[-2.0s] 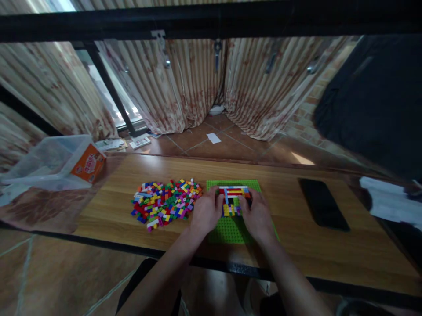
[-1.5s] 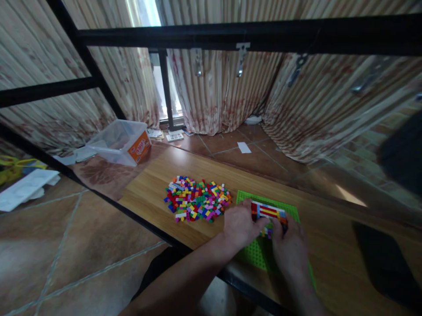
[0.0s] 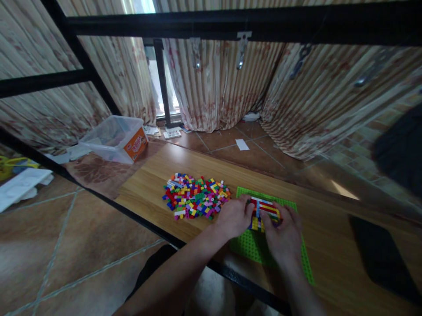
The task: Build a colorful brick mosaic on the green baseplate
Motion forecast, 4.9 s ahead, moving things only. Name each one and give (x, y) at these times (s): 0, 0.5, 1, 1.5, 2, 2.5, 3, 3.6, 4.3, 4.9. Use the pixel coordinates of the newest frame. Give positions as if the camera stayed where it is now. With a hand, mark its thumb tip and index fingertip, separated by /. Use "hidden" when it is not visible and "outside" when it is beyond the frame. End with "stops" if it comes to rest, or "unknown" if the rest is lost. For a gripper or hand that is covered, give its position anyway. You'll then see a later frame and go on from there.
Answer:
small orange brick: hidden hidden hidden hidden hidden hidden (225, 181) (273, 212) (291, 223) (283, 217)
left hand: (252, 205)/(252, 201) (252, 208)/(253, 202) (252, 209)/(254, 203) (249, 201)/(254, 198) (175, 174)/(168, 173) (175, 171)/(176, 170) (229, 185)/(228, 178) (275, 214)/(272, 206) (261, 207)/(259, 204) (259, 208)/(258, 205)
right hand: (265, 210)/(272, 204) (265, 210)/(271, 205) (263, 213)/(270, 205) (263, 213)/(270, 205) (263, 213)/(270, 204) (264, 211)/(270, 203) (272, 209)/(274, 202) (271, 218)/(268, 207) (288, 224)/(283, 215) (285, 221)/(281, 213)

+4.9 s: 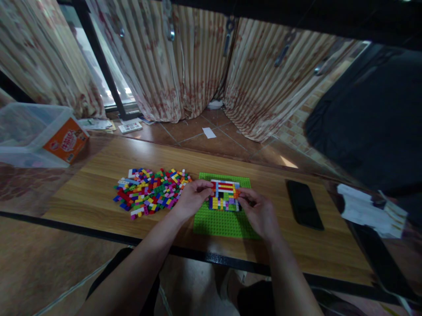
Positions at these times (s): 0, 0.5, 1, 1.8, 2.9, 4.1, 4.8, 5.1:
dark green brick: hidden hidden hidden hidden hidden (216, 196) (223, 199) (223, 200)
left hand: (215, 190)/(215, 188) (215, 190)/(215, 188) (214, 191)/(216, 189) (209, 190)/(212, 185) (156, 194)/(159, 190) (211, 198)/(219, 190) (218, 201)/(225, 193) (218, 202)/(224, 193)
right hand: (238, 197)/(236, 191) (242, 187)/(244, 184) (236, 188)/(237, 186) (245, 187)/(236, 188) (245, 183)/(241, 188) (245, 184)/(240, 185) (242, 185)/(237, 185) (241, 186)/(237, 185)

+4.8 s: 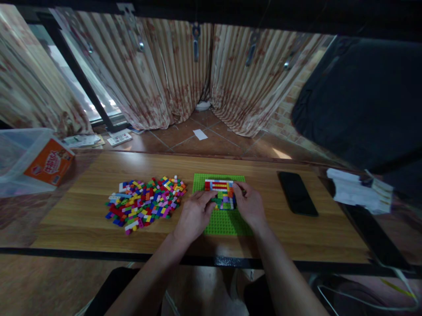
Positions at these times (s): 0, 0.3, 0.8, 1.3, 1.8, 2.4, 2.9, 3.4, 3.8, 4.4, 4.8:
left hand: (213, 204)/(219, 195) (213, 204)/(218, 195) (214, 205)/(219, 194) (213, 205)/(215, 189) (213, 205)/(213, 194) (205, 198)/(211, 193) (213, 205)/(216, 200) (214, 205)/(217, 203) (179, 186)/(185, 186) (160, 183)/(167, 182) (124, 186)/(129, 182)
right hand: (235, 184)/(231, 184) (234, 185)/(231, 184) (233, 185)/(230, 184) (220, 196)/(232, 183) (220, 196)/(231, 182) (233, 189)/(231, 183) (225, 192)/(232, 184) stops

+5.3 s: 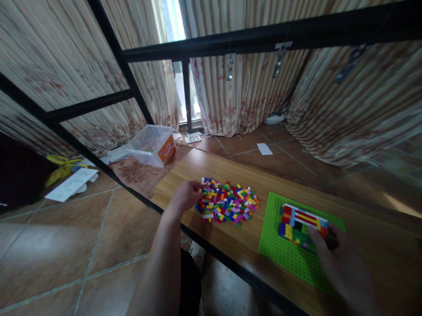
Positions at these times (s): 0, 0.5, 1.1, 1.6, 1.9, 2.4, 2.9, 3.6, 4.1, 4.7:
tiny dark brick: hidden hidden (222, 186) (224, 185) (229, 186) (232, 186) (276, 211) (302, 221) (293, 221) (294, 222)
left hand: (199, 195)/(203, 190) (205, 194)/(208, 192) (226, 186)/(224, 188) (225, 186)/(226, 189) (227, 190)/(230, 193) (233, 191)/(234, 194) (277, 216)/(278, 219) (306, 221)/(298, 232) (291, 220)/(289, 231) (294, 224)/(295, 234)
right hand: (312, 227)/(322, 226) (311, 226)/(322, 224) (311, 225)/(322, 224) (312, 226)/(323, 223) (312, 226)/(323, 223) (313, 226)/(323, 222) (314, 226)/(321, 219) (308, 227)/(300, 219) (306, 226)/(300, 222) (306, 226)/(298, 224)

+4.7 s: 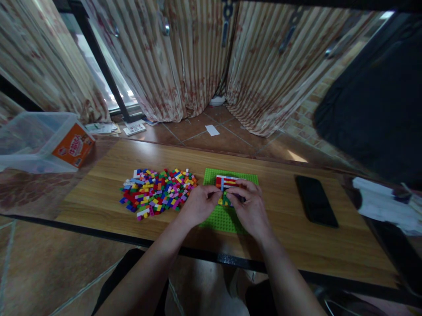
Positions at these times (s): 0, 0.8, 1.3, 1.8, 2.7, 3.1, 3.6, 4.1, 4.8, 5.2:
left hand: (221, 194)/(223, 202) (222, 194)/(224, 203) (222, 192)/(220, 204) (222, 193)/(224, 196) (216, 194)/(219, 194) (220, 193)/(222, 195) (219, 194)/(225, 195) (219, 194)/(223, 195) stops
right hand: (229, 193)/(225, 192) (229, 192)/(224, 192) (229, 192)/(224, 192) (227, 192)/(223, 191) (243, 187)/(239, 181) (241, 188)/(237, 183) (239, 189)/(237, 183) stops

